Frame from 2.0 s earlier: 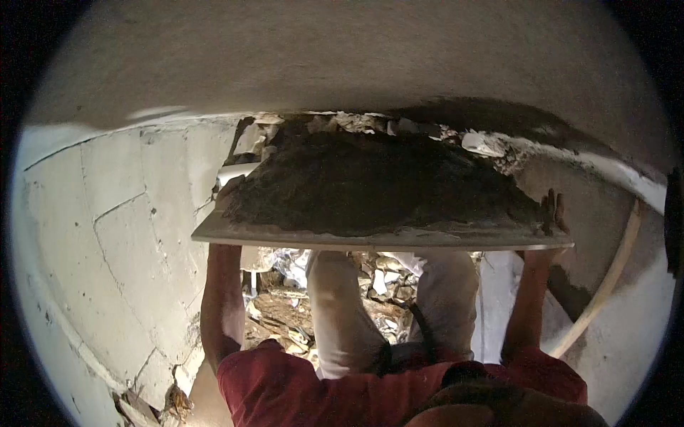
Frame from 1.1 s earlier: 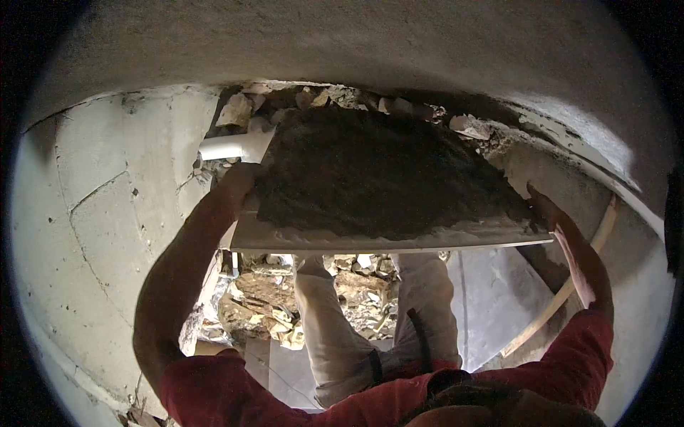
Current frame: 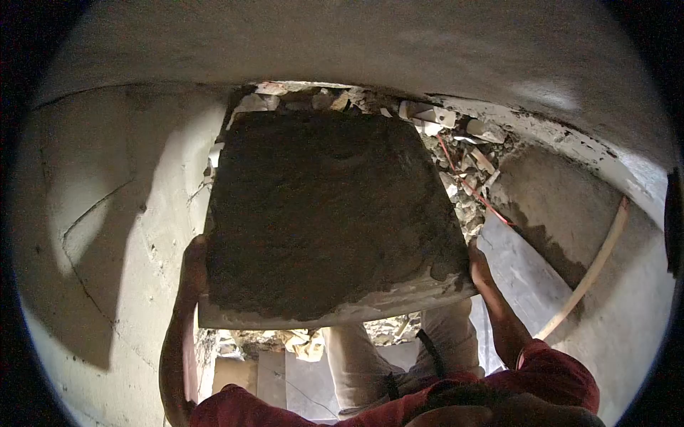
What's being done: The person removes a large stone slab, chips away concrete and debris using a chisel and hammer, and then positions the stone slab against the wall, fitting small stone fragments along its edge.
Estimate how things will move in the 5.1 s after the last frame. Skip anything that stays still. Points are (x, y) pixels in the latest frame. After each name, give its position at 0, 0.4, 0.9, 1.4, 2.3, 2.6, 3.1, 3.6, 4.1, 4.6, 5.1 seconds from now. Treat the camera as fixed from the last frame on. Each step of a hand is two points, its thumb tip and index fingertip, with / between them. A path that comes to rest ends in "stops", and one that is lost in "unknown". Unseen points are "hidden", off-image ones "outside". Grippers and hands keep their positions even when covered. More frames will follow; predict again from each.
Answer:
large mortar-coated stone slab: (333, 219) (317, 218) (308, 191) (318, 192) (310, 182) (312, 181) (330, 180) (334, 182) (374, 187) (496, 201) (496, 201)
thin metal chisel: hidden hidden hidden hidden hidden hidden hidden hidden (484, 252) (491, 215) (489, 196)
left hand: (202, 238)/(217, 243) (189, 250)/(207, 250) (202, 214)/(216, 217) (216, 220)/(216, 221) (228, 213)/(224, 212) (230, 217)/(223, 214) (226, 220)/(217, 219) (259, 242)/(250, 232) (295, 241)/(289, 228) (444, 243)/(437, 239) (540, 236)/(528, 227)
right hand: (473, 241)/(461, 248) (462, 239)/(456, 245) (434, 220)/(427, 224) (412, 228)/(408, 232) (376, 237)/(385, 237) (377, 241)/(382, 238) (381, 243)/(387, 240) (429, 252)/(432, 247) (482, 262)/(479, 262) (494, 223)/(494, 222) (490, 212)/(489, 206)

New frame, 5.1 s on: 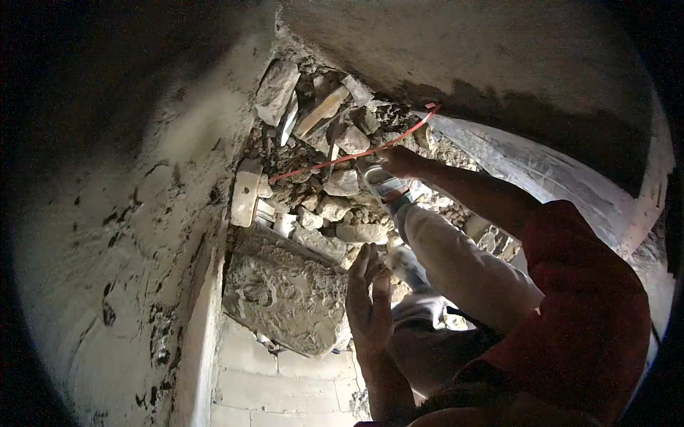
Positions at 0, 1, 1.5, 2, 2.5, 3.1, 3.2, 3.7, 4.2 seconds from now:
thin metal chisel: (358, 156) hidden hidden hidden (321, 137) (293, 125) (290, 124) (282, 118) (274, 112)
hammer with wooden handle: (325, 109) (325, 109) (389, 116) (394, 119) (394, 119) (394, 119) (394, 119) (384, 127) (382, 126)
left hand: (380, 274)/(370, 247) (362, 210)/(337, 187) (352, 222)/(321, 198) (352, 219)/(324, 200) (335, 188)/(323, 177) (287, 119)/(291, 120) (282, 117)/(287, 116) (268, 108)/(275, 106) (262, 106)/(269, 102)
right hand: (384, 165)/(377, 156) (337, 105)/(337, 94) (383, 125)/(373, 114) (337, 116)/(335, 111) (345, 146)/(342, 145) (373, 124)/(372, 114) (376, 124)/(375, 113) (375, 127)/(376, 112) (375, 132)/(379, 113)

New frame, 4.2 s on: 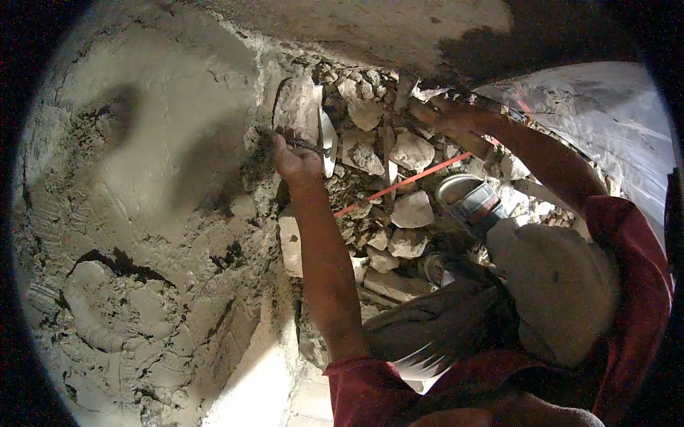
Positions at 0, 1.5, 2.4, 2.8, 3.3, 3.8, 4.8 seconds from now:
hammer with wooden handle: (430, 115) (376, 154) (375, 177) (393, 171) (350, 160) (389, 165) (411, 148)
left hand: (273, 136)/(281, 129) (273, 121)/(279, 121) (266, 122)/(275, 118) (268, 125)/(276, 123) (265, 122)/(272, 117) (264, 127)/(273, 120) (276, 123)/(279, 121)
right hand: (432, 130)/(430, 103) (407, 124)/(402, 119) (389, 130)/(386, 126) (388, 124)/(388, 122) (370, 128)/(373, 123) (389, 135)/(391, 132) (383, 111)/(384, 112)

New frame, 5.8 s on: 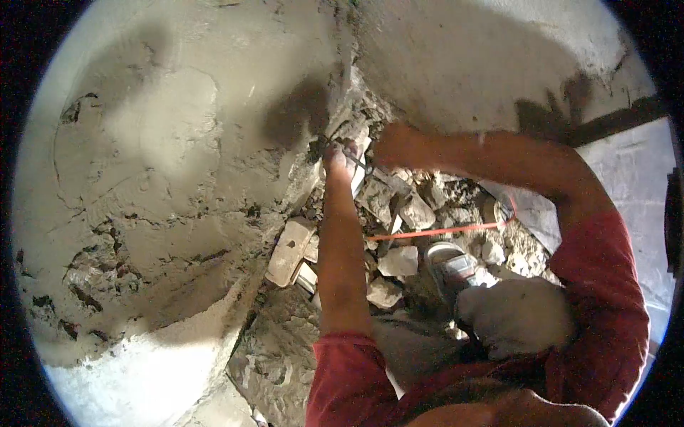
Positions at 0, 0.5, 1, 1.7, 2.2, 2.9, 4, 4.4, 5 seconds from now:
thin metal chisel: (345, 155) (343, 156) (346, 154) (327, 152) (338, 191) (362, 236) (364, 243) (367, 239) hidden
hammer with wooden handle: (385, 169) (404, 188) (417, 190) (428, 175) (450, 180) (443, 169) stops
flat tan stone fragment: (391, 170) (391, 170) (391, 170) (391, 170) (391, 170) (379, 153) (374, 124) (368, 117) (386, 122)
left hand: (334, 140)/(338, 138) (329, 143)/(336, 139) (341, 149)/(343, 148) (339, 157)/(341, 160) (348, 204)/(344, 203) (368, 255)/(361, 244) (366, 256)/(361, 244) (368, 250)/(365, 245) (345, 178)/(334, 171)
right hand: (400, 172)/(399, 167) (414, 179)/(412, 178) (432, 173)/(426, 167) (444, 183)/(414, 179) (454, 196)/(453, 180) (398, 181)/(382, 174) (380, 136)/(387, 125) (382, 131)/(383, 129) (393, 132)/(395, 129)

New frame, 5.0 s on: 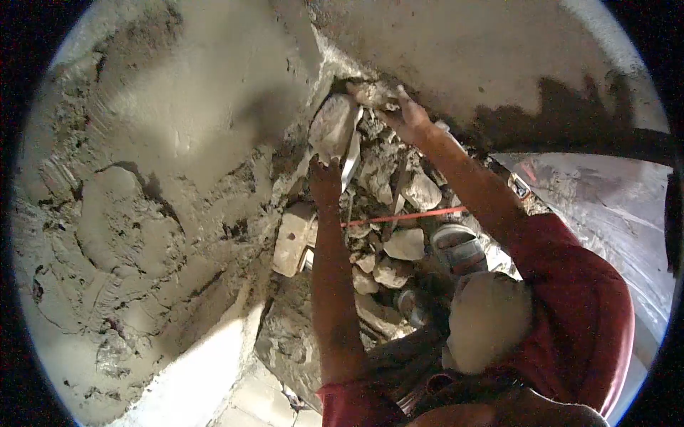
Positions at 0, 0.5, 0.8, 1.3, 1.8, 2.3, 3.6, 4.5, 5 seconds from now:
pale chunky stone fragment: (421, 191) (421, 191) (421, 191) (421, 191) (421, 191) (424, 184) (339, 95) (338, 90) (338, 90)
left hand: (335, 163)/(322, 156) (323, 133)/(315, 145) (323, 135)/(313, 147) (325, 148)/(309, 152) (368, 231)/(363, 219) (393, 238)/(391, 219) (404, 259)/(406, 227) (405, 256)/(407, 226) (386, 268)/(390, 251)
right hand: (382, 105)/(386, 99) (376, 115)/(381, 106) (380, 111)/(390, 107) (374, 125)/(382, 122) (402, 193)/(390, 175) (422, 180)/(421, 170) (338, 89)/(338, 90) (344, 121)/(356, 99) (403, 231)/(401, 216)

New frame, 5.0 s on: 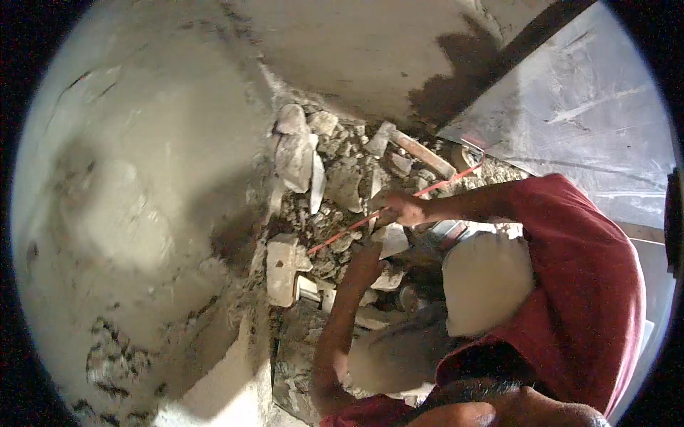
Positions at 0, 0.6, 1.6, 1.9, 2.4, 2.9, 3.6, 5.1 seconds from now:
large mortar-coated stone slab: (305, 358) (305, 358) (305, 358) (305, 358) (305, 358) (305, 358) (305, 358) (328, 395)
left hand: (375, 266)/(374, 249) (326, 282)/(307, 259) (375, 296)/(342, 262) (379, 301)/(344, 268) (387, 327)/(345, 301) (388, 337)/(344, 311) (391, 326)/(351, 299) (356, 359)/(351, 354)
right hand: (379, 222)/(373, 210) (299, 123)/(305, 122) (291, 117)/(289, 114) (279, 127)/(279, 123) (286, 134)/(291, 115) (298, 135)/(302, 114) (385, 188)/(362, 191) (374, 250)/(368, 250)

